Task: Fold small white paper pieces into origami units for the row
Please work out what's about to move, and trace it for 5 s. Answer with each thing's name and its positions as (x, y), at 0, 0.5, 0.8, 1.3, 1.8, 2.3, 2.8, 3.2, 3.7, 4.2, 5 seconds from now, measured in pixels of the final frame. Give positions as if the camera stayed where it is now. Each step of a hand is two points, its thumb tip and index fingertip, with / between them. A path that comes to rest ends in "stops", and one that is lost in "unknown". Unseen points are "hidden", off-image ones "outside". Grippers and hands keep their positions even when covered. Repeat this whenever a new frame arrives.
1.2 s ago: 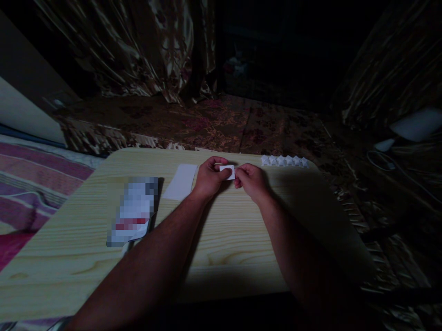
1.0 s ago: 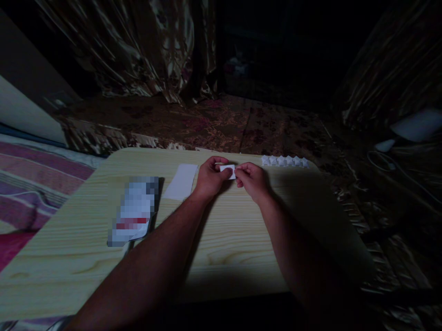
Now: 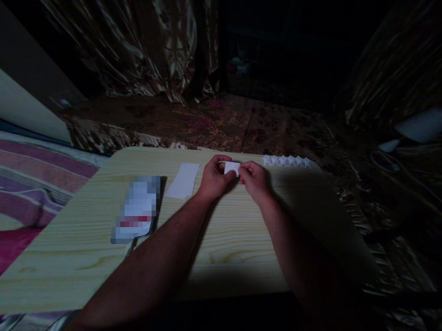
small folded white origami paper: (232, 168) (233, 166) (237, 164) (238, 164) (237, 165) (237, 165) (237, 164) (237, 165) (237, 165) (233, 164) (234, 178)
left hand: (237, 173)/(231, 161) (235, 172)/(230, 161) (238, 173)/(234, 174) (239, 174)/(236, 175) (239, 174)/(235, 177) (240, 175)/(236, 177) (239, 175)/(236, 177) (239, 175)/(236, 177) (239, 176)/(237, 178) (236, 172)/(235, 171) (235, 172)/(232, 169)

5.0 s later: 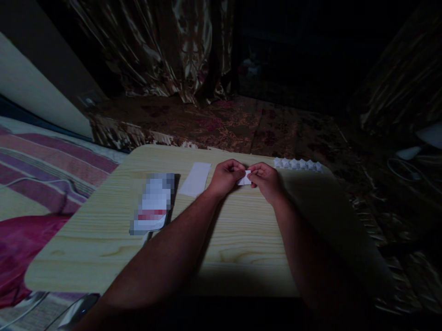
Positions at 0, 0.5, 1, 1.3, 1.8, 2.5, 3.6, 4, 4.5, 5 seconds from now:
small folded white origami paper: (245, 178) (244, 178) (243, 182) (242, 184) (243, 186) (245, 185) (246, 186) (248, 183) (242, 169) (241, 169)
left hand: (247, 172)/(244, 170) (245, 172)/(244, 170) (246, 174)/(244, 172) (246, 178)/(245, 175) (246, 179)/(246, 176) (246, 181)/(245, 173) (247, 183)/(243, 174) (250, 182)/(245, 172) (248, 174)/(243, 162) (249, 176)/(243, 162)

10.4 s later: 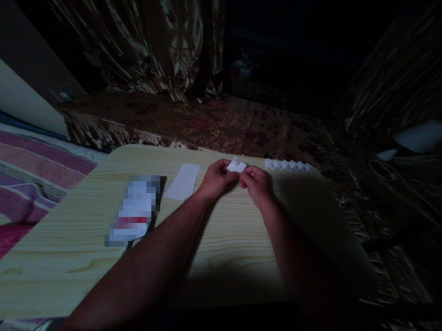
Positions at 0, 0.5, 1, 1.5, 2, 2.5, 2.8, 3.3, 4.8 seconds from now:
small folded white origami paper: (236, 165) (238, 165) (238, 167) (239, 168) (238, 168) (239, 168) (238, 168) (238, 167) (237, 175)
left hand: (239, 175)/(235, 167) (240, 175)/(236, 170) (243, 177)/(241, 176) (242, 179)/(242, 178) (242, 180)/(241, 180) (243, 179)/(242, 180) (242, 179)/(242, 179) (241, 179)/(242, 178) (240, 174)/(237, 169)

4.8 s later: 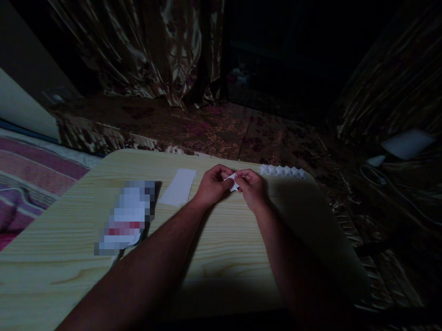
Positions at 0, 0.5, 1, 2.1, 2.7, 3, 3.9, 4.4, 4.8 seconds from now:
small folded white origami paper: (233, 181) (230, 179) (227, 175) stops
left hand: (236, 180)/(233, 175) (233, 180)/(233, 174) (232, 179)/(227, 170) (233, 177)/(226, 167) (232, 179)/(230, 181) stops
right hand: (236, 176)/(237, 175) (235, 179)/(237, 176) (233, 179)/(235, 178) (234, 178)/(235, 177) (236, 180)/(236, 180) (236, 180)/(235, 180) (236, 179)/(232, 181) (236, 180)/(232, 183) (237, 176)/(236, 179)

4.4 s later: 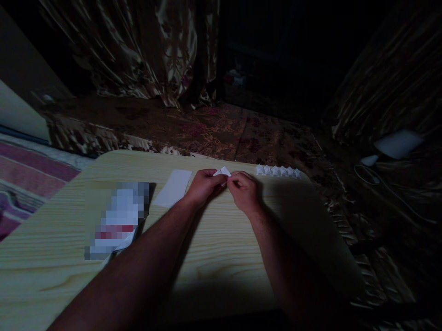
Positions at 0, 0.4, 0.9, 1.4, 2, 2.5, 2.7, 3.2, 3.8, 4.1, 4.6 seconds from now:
left hand: (227, 180)/(223, 184) (226, 176)/(223, 181) (226, 178)/(223, 183) (226, 177)/(222, 183) (228, 178)/(224, 183) (229, 181)/(225, 182) (229, 179)/(225, 181) (227, 181)/(224, 180) (228, 180)/(226, 177) (228, 181)/(227, 177) (231, 179)/(231, 177)

